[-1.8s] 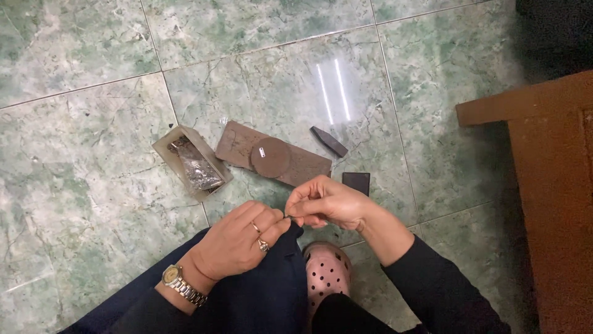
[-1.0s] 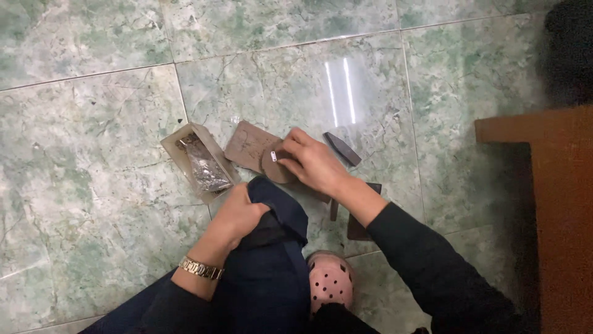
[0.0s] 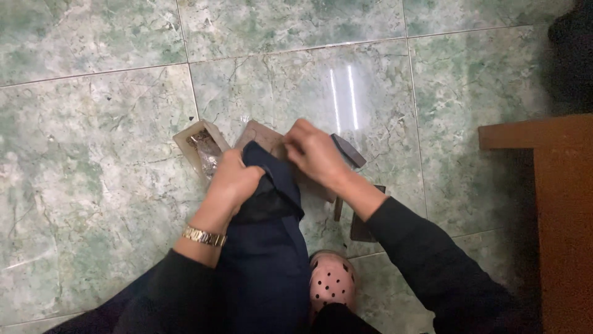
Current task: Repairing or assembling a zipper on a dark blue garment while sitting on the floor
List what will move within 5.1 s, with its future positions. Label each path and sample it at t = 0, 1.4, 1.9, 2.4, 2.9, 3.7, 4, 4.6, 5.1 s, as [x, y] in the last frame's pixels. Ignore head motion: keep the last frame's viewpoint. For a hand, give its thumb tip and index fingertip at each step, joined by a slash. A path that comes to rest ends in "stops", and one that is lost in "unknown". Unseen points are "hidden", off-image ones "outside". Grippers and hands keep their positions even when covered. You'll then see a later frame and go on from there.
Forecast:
dark blue garment: [259, 246] [260, 256] [270, 253] stops
small silver metal fastener: hidden hidden hidden [298, 172] [291, 178] [289, 183] [289, 182] [289, 180] hidden
left hand: [260, 173]/[259, 172] [278, 174]/[267, 180] [295, 178]/[284, 183] [280, 166]/[276, 174] [279, 174]/[278, 174] [278, 176]/[280, 180] [282, 181]/[281, 183] [289, 180]/[279, 180] [290, 181]/[278, 180]
right hand: [287, 150]/[290, 143] [291, 183]/[291, 179] [299, 176]/[298, 171] [303, 181]/[301, 170] [297, 182]/[296, 173] [294, 184]/[294, 179] [293, 184]/[293, 179] [301, 178]/[292, 175] [293, 185]/[297, 173]

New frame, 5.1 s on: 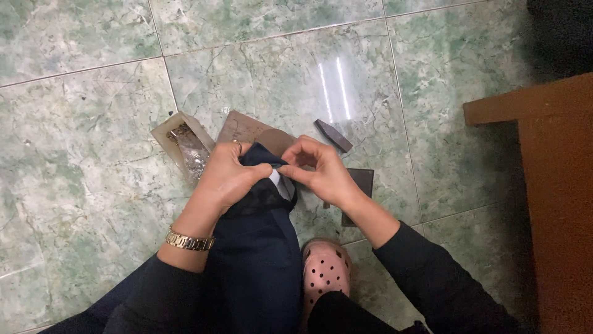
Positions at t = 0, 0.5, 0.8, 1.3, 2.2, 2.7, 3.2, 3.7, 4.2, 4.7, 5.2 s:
dark blue garment: [256, 241] [254, 253] [253, 259] [228, 251] [215, 258] [284, 247] [255, 243] [262, 227] [260, 238] [260, 238] [273, 229]
left hand: [276, 169]/[263, 169] [275, 181]/[275, 162] [271, 184]/[274, 175] [224, 180]/[228, 165] [226, 192]/[228, 171] [346, 168]/[343, 152] [274, 185]/[285, 166] [277, 176]/[284, 159] [283, 171]/[288, 162] [272, 162]/[274, 155] [285, 159]/[279, 163]
right hand: [279, 172]/[282, 160] [289, 177]/[290, 174] [304, 150]/[298, 150] [287, 173]/[288, 169] [271, 188]/[267, 179] [320, 134]/[312, 108] [283, 163]/[278, 158] [298, 164]/[286, 156] [296, 164]/[290, 161] [276, 182]/[289, 145] [304, 162]/[294, 146]

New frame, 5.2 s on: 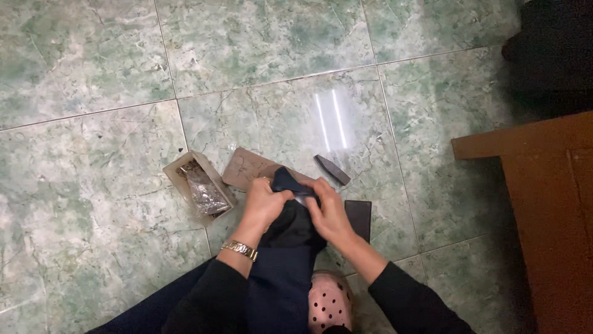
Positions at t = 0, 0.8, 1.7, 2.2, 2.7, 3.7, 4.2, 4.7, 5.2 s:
thin rusty metal bar: [330, 222] [330, 222] [330, 222] [330, 222] [330, 222] [298, 189] [289, 185] [294, 185] [299, 186]
left hand: [289, 195]/[284, 199] [288, 191]/[278, 181] [285, 186]/[278, 189] [288, 189]/[284, 187] [289, 189]/[290, 187] [285, 193]/[294, 184] [287, 191]/[287, 183] [286, 172]/[289, 171] [288, 176]/[292, 179]
right hand: [308, 198]/[299, 183] [301, 188]/[301, 180] [299, 189]/[301, 182] [299, 190]/[302, 183] [302, 181]/[307, 178] [309, 189]/[308, 190] [300, 186]/[306, 183] [301, 192]/[307, 185] [297, 193]/[295, 188]

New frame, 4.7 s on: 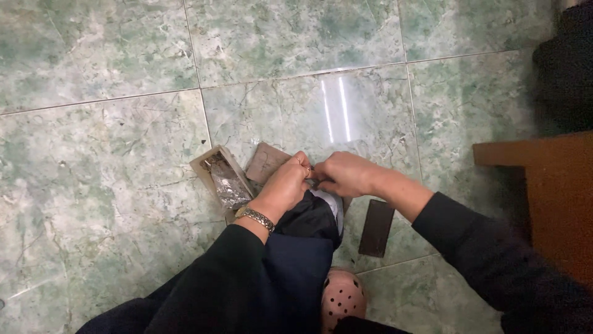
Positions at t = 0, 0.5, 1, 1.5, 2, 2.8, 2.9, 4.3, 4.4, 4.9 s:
dark blue garment: [296, 255] [295, 257] [294, 254] [290, 264] [287, 265] [296, 265] [295, 268] [293, 254] stops
dark metal hammer head: [354, 169] [354, 169] [354, 169] [354, 169] [354, 169] [354, 169] [354, 168] [358, 158] [358, 164] [325, 192]
thin rusty metal bar: [319, 184] [322, 185] [326, 186] [321, 200] [314, 201] hidden hidden [217, 175] stops
left hand: [307, 169]/[310, 168] [310, 173]/[313, 176] [310, 184]/[317, 177] [305, 189]/[320, 178] [306, 187]/[321, 178] [305, 189]/[308, 186] [311, 175]/[313, 177] [301, 189]/[315, 176] stops
right hand: [322, 190]/[328, 184] [318, 191]/[316, 186] [331, 197]/[338, 194] [316, 209]/[322, 207] [310, 207]/[321, 207] [316, 191]/[326, 199] [321, 196]/[325, 199] [347, 161]/[359, 153] [343, 171]/[352, 157] [316, 197]/[316, 182]

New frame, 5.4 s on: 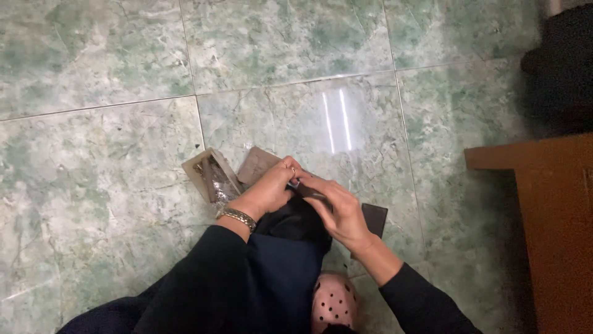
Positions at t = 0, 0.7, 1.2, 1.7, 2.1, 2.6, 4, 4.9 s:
dark blue garment: [285, 258] [284, 257] [283, 257] [283, 263] [285, 257] [277, 272] outside [221, 320]
dark metal hammer head: [310, 192] [315, 188] [306, 195] [209, 173] [212, 182] [212, 182] [197, 182] [205, 179]
dark rectangular box lid: [373, 222] [373, 222] [373, 222] [373, 222] [373, 222] [373, 222] [373, 222] [364, 233]
left hand: [292, 194]/[305, 183] [291, 194]/[305, 180] [289, 191]/[306, 176] [310, 180]/[308, 173] [298, 199]/[305, 182] [283, 211]/[282, 205] outside [133, 299]/[121, 300]
right hand: [303, 197]/[300, 180] [313, 194]/[310, 180] [301, 201]/[299, 185] [203, 177]/[221, 172] [312, 151]/[319, 153] [313, 218]/[309, 217] [197, 197]/[194, 179] [355, 225]/[381, 205]

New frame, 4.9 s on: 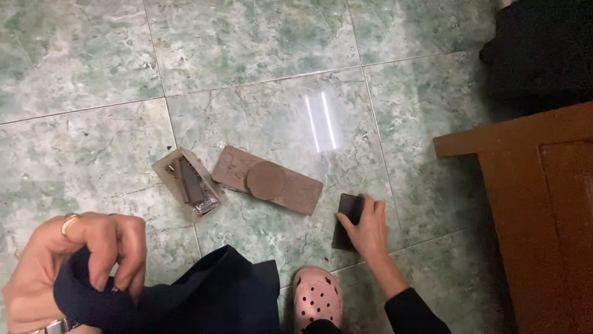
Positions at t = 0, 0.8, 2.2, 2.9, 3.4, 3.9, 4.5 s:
dark blue garment: [199, 299] outside [87, 315] [97, 309] [165, 304] [281, 294] [253, 302]
dark rectangular box lid: [347, 221] [133, 145] [160, 128] [166, 127] [186, 140] stops
beige box of metal parts: [188, 184] [188, 184] [177, 142] [177, 140] [193, 152] stops
wooden block with round metal anvil: [267, 180] [267, 180] [267, 180] [267, 180] [270, 160] [445, 211] hidden
left hand: [108, 280]/[95, 281] outside outside outside [79, 301]/[86, 282] [233, 268]/[235, 252] [156, 300]/[160, 284]
right hand: [340, 216]/[364, 194] [160, 162]/[178, 146] [186, 156]/[177, 123] [187, 159]/[179, 126] [274, 189]/[284, 153] [422, 229]/[457, 218] [247, 177]/[266, 126]

